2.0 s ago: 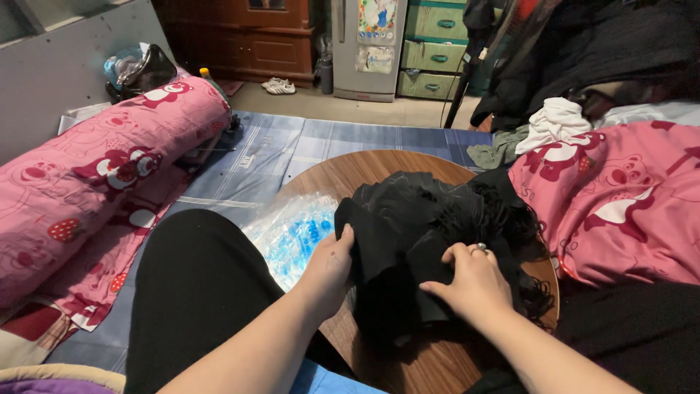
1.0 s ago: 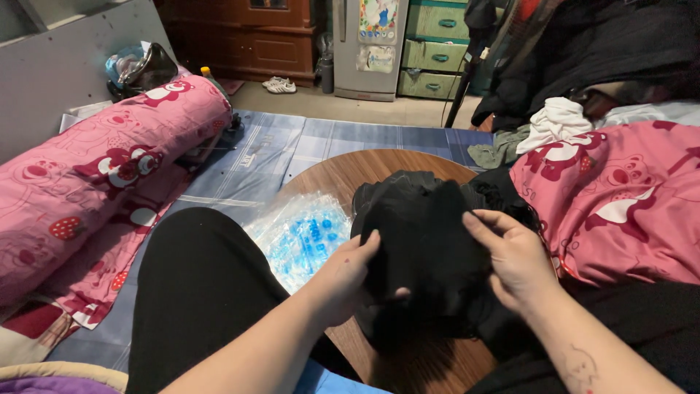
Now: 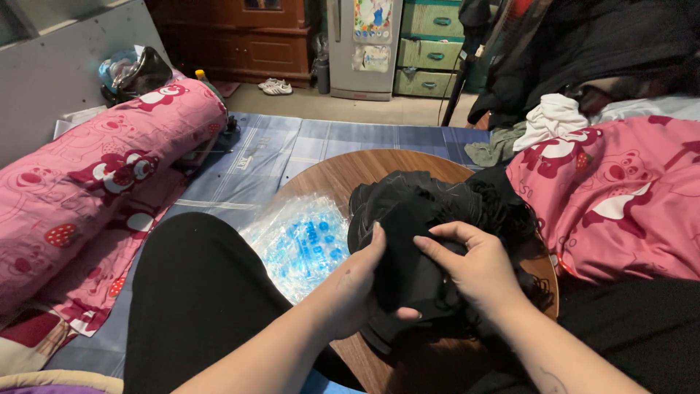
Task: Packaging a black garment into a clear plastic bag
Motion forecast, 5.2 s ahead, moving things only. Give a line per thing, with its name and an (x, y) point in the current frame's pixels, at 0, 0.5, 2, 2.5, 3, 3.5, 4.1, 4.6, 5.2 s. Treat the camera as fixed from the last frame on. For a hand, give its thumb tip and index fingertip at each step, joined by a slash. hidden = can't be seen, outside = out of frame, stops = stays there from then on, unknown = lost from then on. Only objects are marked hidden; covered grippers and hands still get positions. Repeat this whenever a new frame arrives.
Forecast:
stack of black fabric masks: (398, 263) (404, 260) (350, 234) (361, 240) (361, 239) (371, 255) (392, 268) (402, 267) (402, 267)
black fabric mask: hidden hidden (434, 269) (437, 270) (438, 267) (405, 250) (405, 262) stops
left hand: (383, 222)/(425, 245) (400, 244)/(411, 249) (328, 218)/(344, 233) (337, 221)/(356, 234) (338, 220)/(348, 236) (376, 226)/(389, 241) (358, 214)/(413, 236) (403, 248)/(411, 262) (401, 248)/(408, 259)
right hand: (418, 243)/(425, 238) (421, 240)/(421, 222) (422, 288)/(447, 254) (422, 286)/(450, 265) (446, 248)/(462, 242) (427, 233)/(428, 226) (411, 242)/(416, 232) (411, 244)/(416, 236) (413, 247)/(411, 236)

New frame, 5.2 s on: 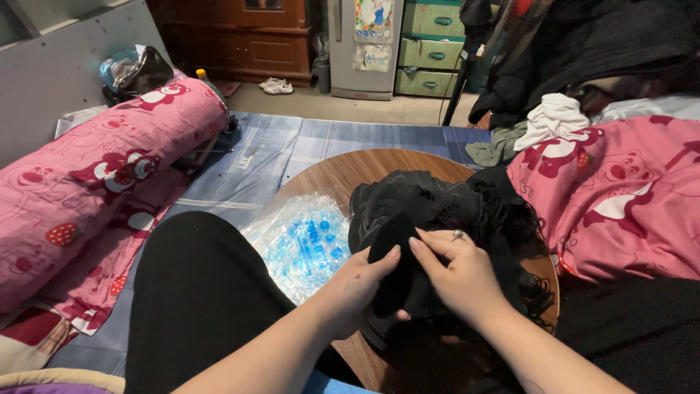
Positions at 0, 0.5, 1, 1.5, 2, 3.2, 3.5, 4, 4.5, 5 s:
stack of black fabric masks: (402, 266) (391, 245) (359, 231) (344, 228) (352, 230) (358, 235) (360, 237) (374, 253) (392, 267) (395, 268)
black fabric mask: hidden hidden (436, 279) (433, 271) (434, 270) (437, 270) (446, 246) (406, 250) (407, 261) (406, 262)
left hand: (402, 246)/(409, 257) (377, 227)/(385, 244) (340, 217)/(354, 234) (324, 215)/(341, 227) (331, 216)/(349, 226) (338, 218)/(352, 234) (343, 218)/(355, 235) (387, 231)/(394, 248) (363, 215)/(414, 250) (374, 216)/(418, 249)
right hand: (414, 246)/(412, 235) (413, 259)/(420, 255) (421, 255)/(430, 240) (422, 297)/(442, 252) (419, 296)/(446, 245) (442, 255)/(460, 253) (469, 220)/(476, 227) (426, 233)/(423, 227) (417, 244)/(420, 234) (415, 245)/(418, 236)

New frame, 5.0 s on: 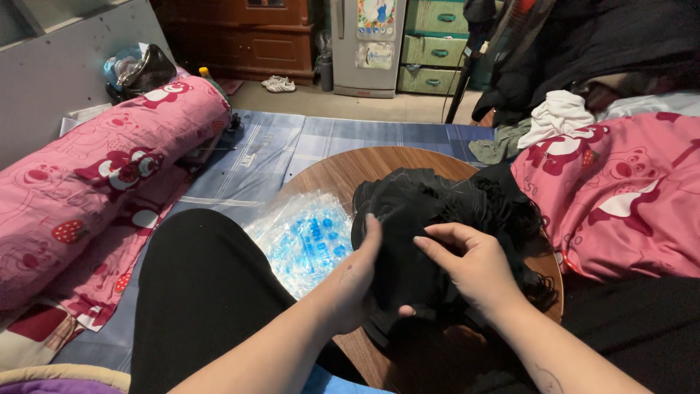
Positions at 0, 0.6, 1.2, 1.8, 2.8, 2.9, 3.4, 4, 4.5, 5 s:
stack of black fabric masks: (398, 266) (403, 263) (395, 250) (380, 235) (360, 227) (361, 227) (365, 230) (371, 234) (372, 237) (380, 261)
black fabric mask: hidden hidden hidden hidden (438, 264) (438, 264) (439, 263) (442, 258) (450, 245) (410, 255)
left hand: (377, 215)/(422, 247) (403, 244)/(410, 258) (382, 221)/(392, 242) (364, 210)/(371, 232) (345, 212)/(361, 230) (345, 211)/(360, 229) (350, 214)/(364, 233) (356, 216)/(369, 232) (356, 216)/(367, 238) (380, 225)/(405, 247)
right hand: (418, 244)/(421, 234) (417, 246)/(415, 225) (414, 257)/(417, 223) (425, 247)/(430, 234) (421, 289)/(445, 238) (422, 289)/(447, 233) (425, 289)/(451, 242) (432, 281)/(461, 238) (478, 226)/(490, 226) (423, 238)/(426, 227)

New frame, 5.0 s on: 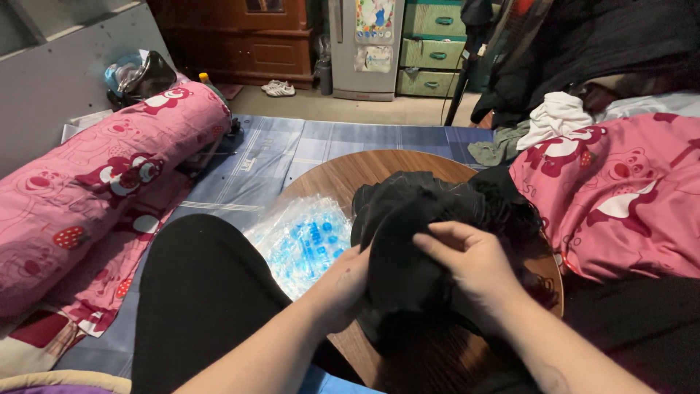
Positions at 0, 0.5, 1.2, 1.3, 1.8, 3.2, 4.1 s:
stack of black fabric masks: (378, 263) (394, 267) (402, 264) (402, 264) (397, 253) (328, 225) (338, 229)
left hand: (378, 227)/(403, 249) (363, 218)/(418, 245) (406, 252)/(410, 264) (407, 251)/(410, 264) (391, 225)/(398, 252) (304, 214)/(325, 222) (318, 213)/(338, 226)
right hand: (420, 240)/(423, 229) (414, 246)/(420, 229) (417, 247)/(418, 229) (419, 246)/(416, 228) (415, 259)/(414, 219) (397, 288)/(409, 243) (409, 252)/(420, 248)

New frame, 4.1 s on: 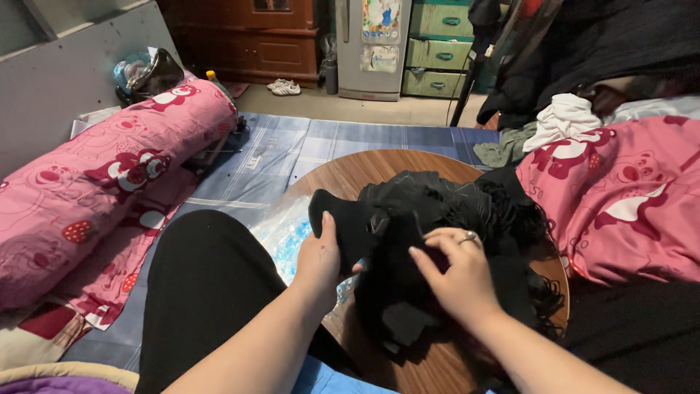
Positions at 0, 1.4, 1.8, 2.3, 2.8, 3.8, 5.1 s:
stack of black fabric masks: (346, 228) (398, 259) (408, 260) (410, 261) (408, 265) (373, 238) (377, 241)
black fabric mask: (510, 287) hidden hidden hidden hidden (487, 287) (491, 295)
left hand: (326, 212)/(345, 225) (360, 210)/(413, 234) (407, 237)/(415, 258) (406, 242)/(415, 258) (404, 240)/(415, 267) (358, 217)/(368, 245) (362, 220)/(375, 251)
right hand: (416, 252)/(427, 249) (417, 244)/(424, 227) (416, 248)/(422, 231) (434, 232)/(436, 218) (417, 255)/(418, 225) (451, 310)/(499, 287) (476, 290)/(479, 286)

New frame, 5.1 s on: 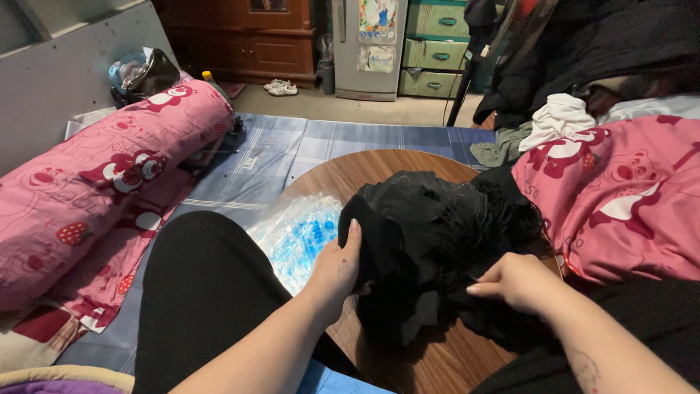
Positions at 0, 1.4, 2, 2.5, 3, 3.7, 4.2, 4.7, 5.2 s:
stack of black fabric masks: (373, 241) (392, 271) (401, 270) (407, 267) (409, 268) (399, 252) (378, 237) (381, 243) (381, 244)
black fabric mask: (487, 293) (420, 253) (414, 265) (414, 265) (413, 266) hidden hidden hidden hidden
left hand: (358, 219)/(371, 251) (389, 224)/(416, 272) (367, 217)/(425, 248) (414, 252)/(421, 268) (412, 252)/(418, 266) (397, 220)/(403, 248) (357, 214)/(375, 235) (363, 219)/(380, 246) (364, 218)/(381, 246)
right hand: (472, 288)/(475, 285) (435, 234)/(431, 212) (417, 243)/(421, 218) (416, 248)/(418, 224) (418, 241)/(420, 223) (415, 269)/(420, 232) (428, 299)/(447, 285) (429, 375)/(437, 369) (471, 314)/(491, 294)

